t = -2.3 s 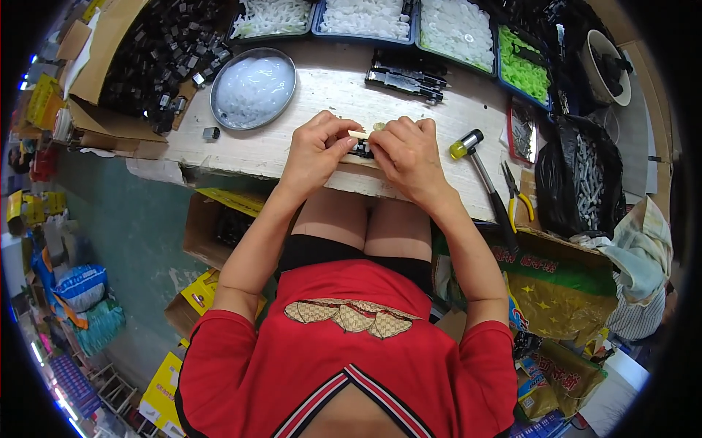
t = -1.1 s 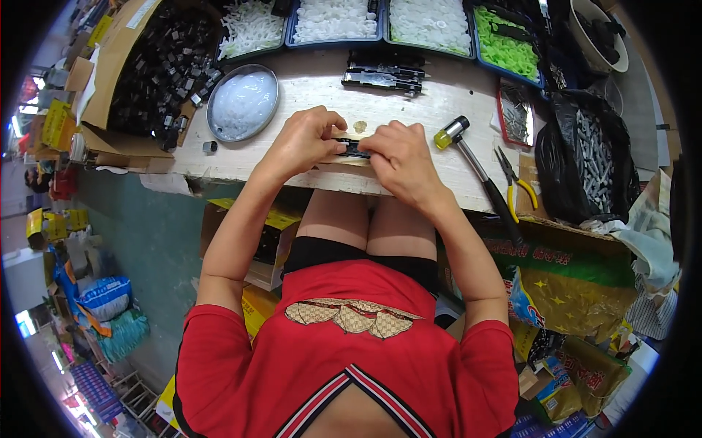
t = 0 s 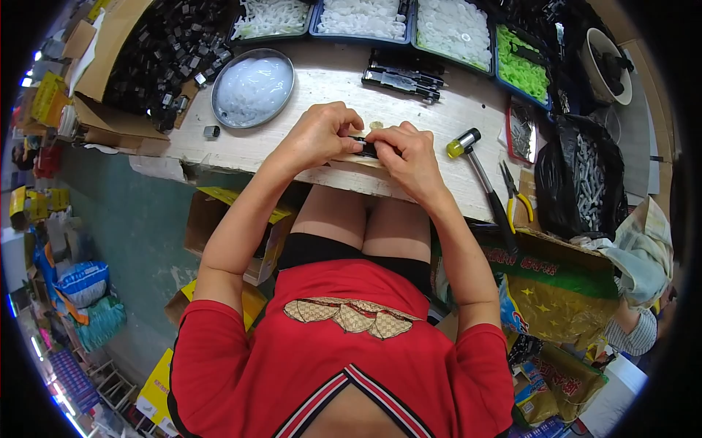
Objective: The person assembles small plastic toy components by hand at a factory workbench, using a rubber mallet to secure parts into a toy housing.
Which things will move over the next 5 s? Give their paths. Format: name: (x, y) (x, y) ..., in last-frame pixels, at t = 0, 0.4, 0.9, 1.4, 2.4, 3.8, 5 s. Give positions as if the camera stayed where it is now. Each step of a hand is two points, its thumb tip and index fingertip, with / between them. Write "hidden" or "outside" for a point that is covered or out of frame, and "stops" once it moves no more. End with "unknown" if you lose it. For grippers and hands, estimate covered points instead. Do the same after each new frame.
black plastic toy housing: (401, 84) (401, 84) (401, 84) (401, 84) (401, 87) (389, 98) (384, 95)
left hand: (356, 147)/(358, 129) (360, 148)/(360, 129) (360, 148)/(361, 131) (359, 147)/(361, 128) (360, 149)/(356, 134) (342, 96)/(344, 91) (362, 104)/(363, 98)
right hand: (379, 145)/(370, 143) (389, 141)/(378, 137) (375, 146)/(374, 143) (374, 147)/(375, 145) (381, 103)/(375, 98) (401, 109)/(402, 93) (394, 111)/(397, 94)

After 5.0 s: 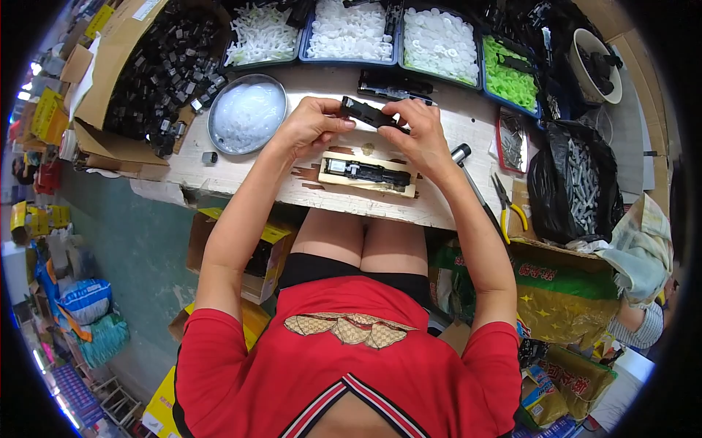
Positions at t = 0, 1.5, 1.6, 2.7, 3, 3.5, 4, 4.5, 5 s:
black plastic toy housing: (374, 116) (384, 101) (385, 101) (391, 106) stops
thin metal pin: hidden (351, 118) (353, 117) (467, 133) (469, 131) (387, 164) (376, 175) (376, 176) hidden
small white plastic gear: hidden hidden hidden hidden hidden (381, 172) (372, 184) (375, 182) (370, 169)
left hand: (353, 126)/(354, 119) (345, 111)/(347, 114) (348, 112)/(350, 114) (444, 52)/(447, 50) (437, 38)/(438, 31) (377, 172)/(380, 165) (367, 187)/(367, 178) (371, 189)/(370, 182) (360, 172)/(365, 169)
right hand: (384, 132)/(387, 115) (395, 113)/(394, 100) (394, 112)/(394, 101) (472, 134)/(465, 131) (475, 135)/(470, 128) (399, 157)/(394, 159) (386, 164)/(380, 165) (381, 163)/(377, 167) (380, 171)/(377, 165)

